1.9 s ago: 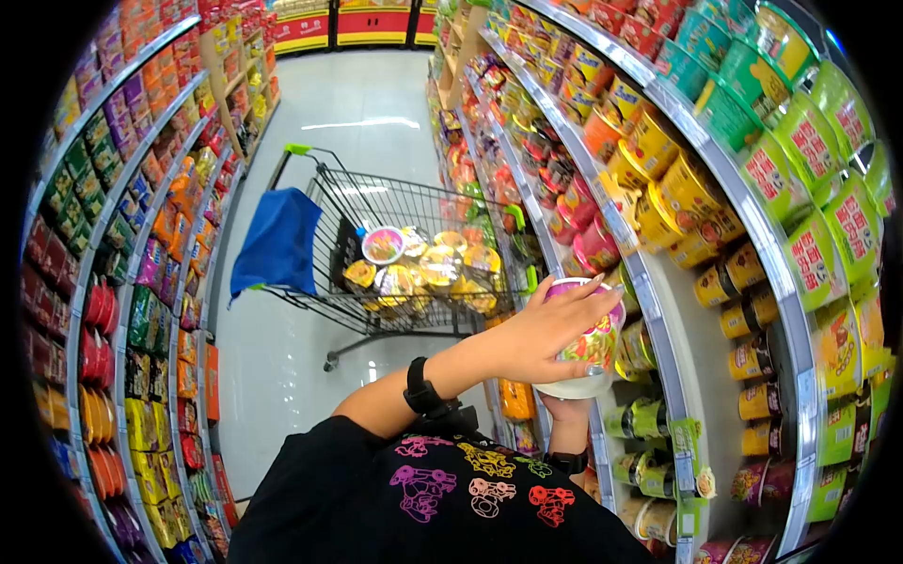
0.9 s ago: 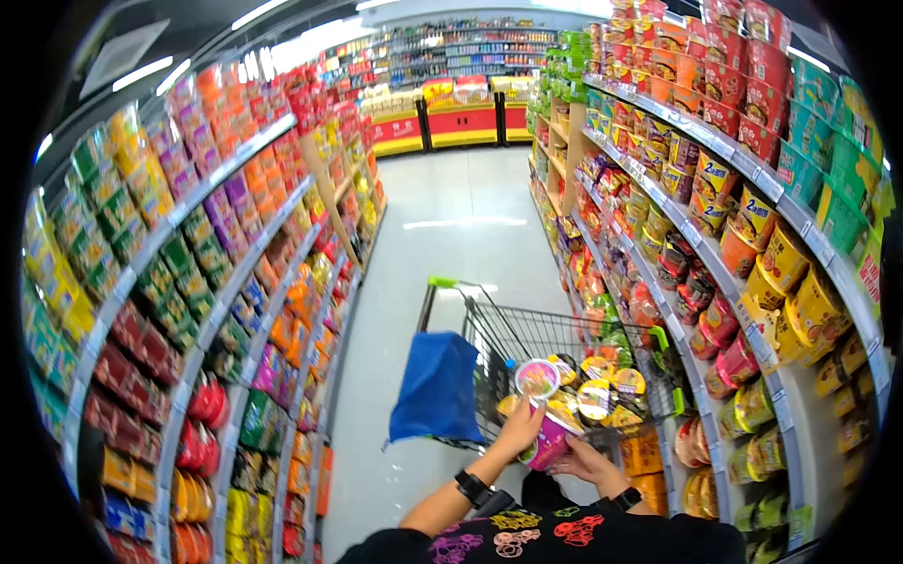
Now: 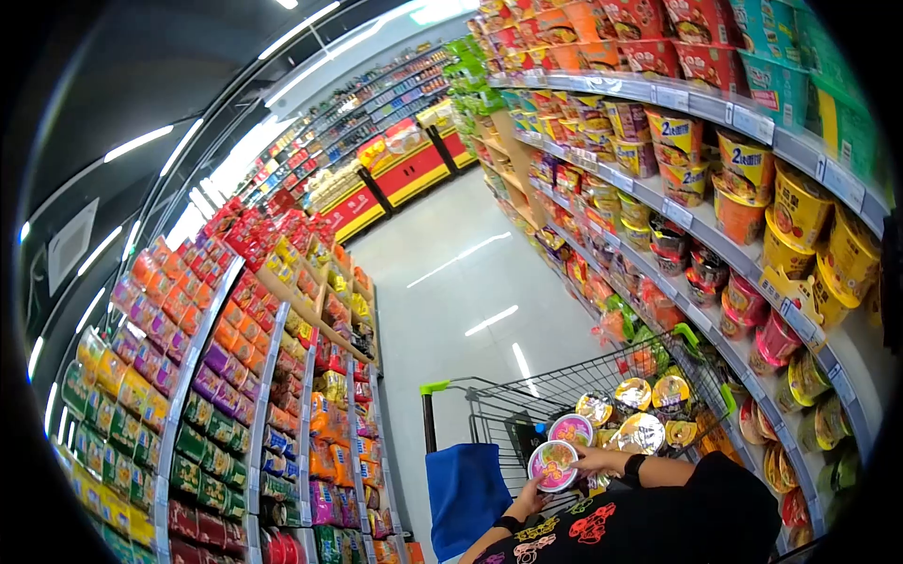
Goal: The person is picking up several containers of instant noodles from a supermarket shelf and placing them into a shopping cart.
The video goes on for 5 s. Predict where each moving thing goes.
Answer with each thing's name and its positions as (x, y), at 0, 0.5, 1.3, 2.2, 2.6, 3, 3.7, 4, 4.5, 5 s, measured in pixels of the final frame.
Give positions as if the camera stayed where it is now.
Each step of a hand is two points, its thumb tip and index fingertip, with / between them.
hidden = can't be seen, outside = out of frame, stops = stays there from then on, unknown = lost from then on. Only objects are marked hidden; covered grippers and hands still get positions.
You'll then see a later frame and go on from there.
left hand: (543, 473)/(546, 476) (539, 476)/(551, 480) (542, 516)/(530, 509) (737, 545)/(729, 522) unknown
right hand: (568, 467)/(567, 444) (569, 464)/(573, 451) (572, 544)/(578, 512) (737, 558)/(760, 536) unknown

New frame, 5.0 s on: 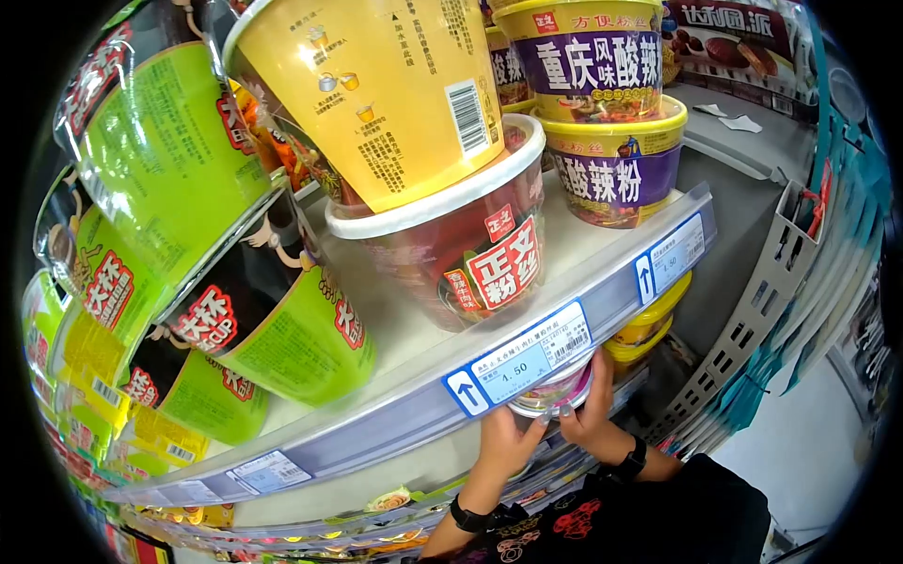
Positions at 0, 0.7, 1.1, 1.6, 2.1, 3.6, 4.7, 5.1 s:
pink instant noodle cup: (553, 389) (571, 396) (572, 399) (585, 384) (589, 404) outside outside outside
left hand: (550, 413)/(504, 369) (551, 428)/(537, 394) (554, 428)/(541, 398) (566, 442)/(502, 398) (585, 471)/(518, 441) unknown
right hand: (557, 405)/(595, 344) (553, 418)/(576, 359) (553, 426)/(575, 367) (556, 431)/(577, 368) (577, 435)/(604, 370) outside outside outside

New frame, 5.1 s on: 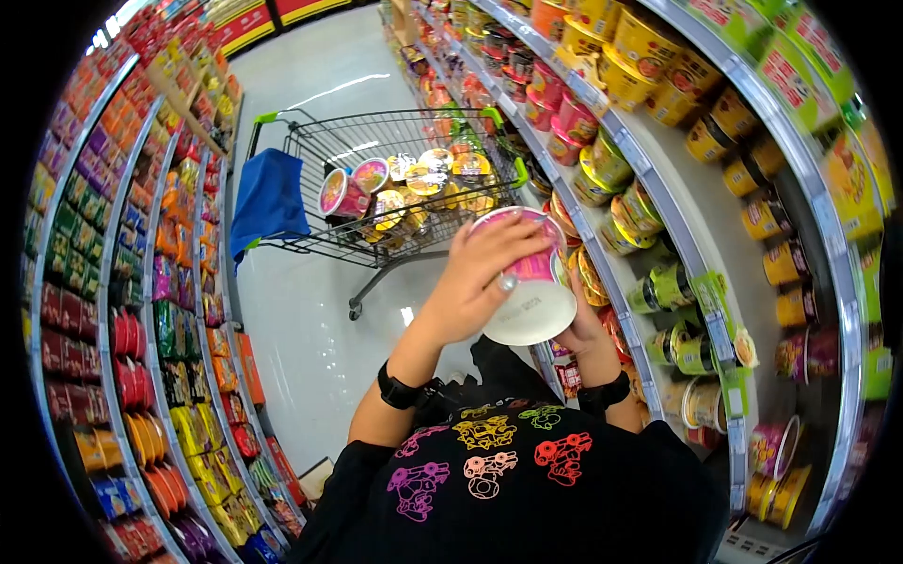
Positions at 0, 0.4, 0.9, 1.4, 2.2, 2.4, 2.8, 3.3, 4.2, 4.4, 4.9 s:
pink instant noodle cup: (523, 276) (503, 202) (490, 151) (454, 125) (404, 146) (405, 153) stops
left hand: (518, 281)/(542, 237) (491, 196)/(463, 154) (466, 136)/(451, 135) (430, 122)/(438, 128) (390, 144)/(395, 147) (394, 153)/(397, 159) (395, 152)/(387, 160) (390, 156)/(399, 157) (540, 241)/(544, 260) (603, 301)/(601, 320) (748, 411)/(749, 430)
right hand: (573, 264)/(529, 259) (540, 198)/(515, 193) (516, 133)/(501, 133) (472, 118)/(471, 119) (416, 147)/(418, 144) (414, 148)/(417, 148) (414, 151)/(417, 153) (412, 151)/(430, 148) (568, 267)/(582, 258) (625, 346)/(640, 341) (687, 477)/(697, 480)

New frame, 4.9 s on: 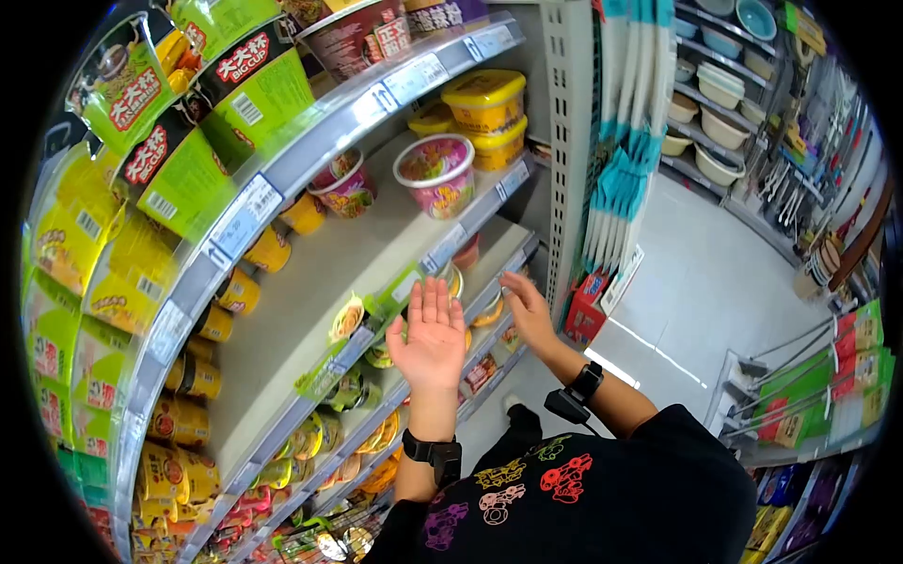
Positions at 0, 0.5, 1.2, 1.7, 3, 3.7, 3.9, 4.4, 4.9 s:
pink instant noodle cup: (436, 176) (436, 176) (436, 168) (445, 204) outside outside (305, 552) (303, 549) (287, 559)
left hand: (396, 315)/(418, 284) (407, 209)/(384, 189) (409, 174)/(390, 168) (455, 218)/(378, 224) outside outside outside (291, 550)/(300, 560) outside
right hand: (508, 296)/(507, 274) (476, 208)/(487, 164) (456, 197)/(467, 139) (470, 229)/(470, 179) (418, 555)/outside (317, 534)/outside (287, 510)/(309, 536) (298, 528)/(309, 540) (284, 538)/(282, 530)

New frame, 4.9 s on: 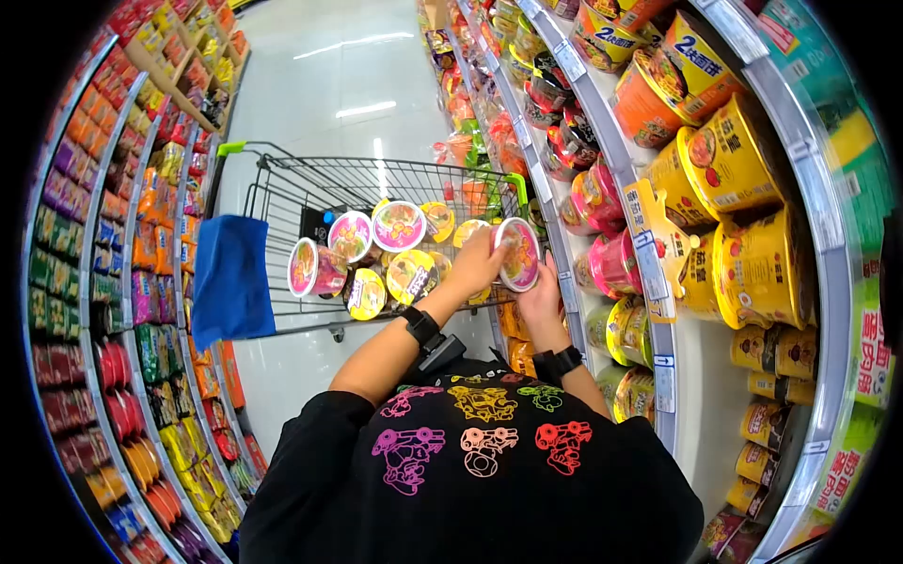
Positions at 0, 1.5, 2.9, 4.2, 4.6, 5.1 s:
pink instant noodle cup: (514, 255) (475, 274) stops
left hand: (508, 244)/(499, 233) (523, 301)/(507, 285) outside outside outside outside
right hand: (541, 263)/(546, 250) (520, 329)/(534, 318) outside outside stops

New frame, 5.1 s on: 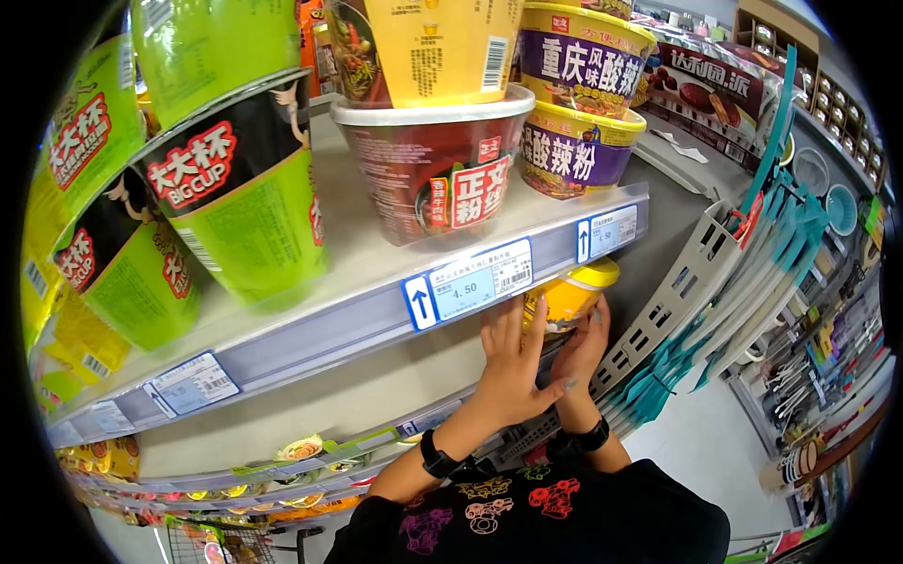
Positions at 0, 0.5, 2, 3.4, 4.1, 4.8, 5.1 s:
yellow square noodle tub: (569, 292) (476, 338) outside hidden hidden outside outside
left hand: (574, 378)/(534, 297) (464, 424)/(416, 352) outside unknown
right hand: (593, 309)/(591, 286) (546, 364)/(544, 326) outside unknown

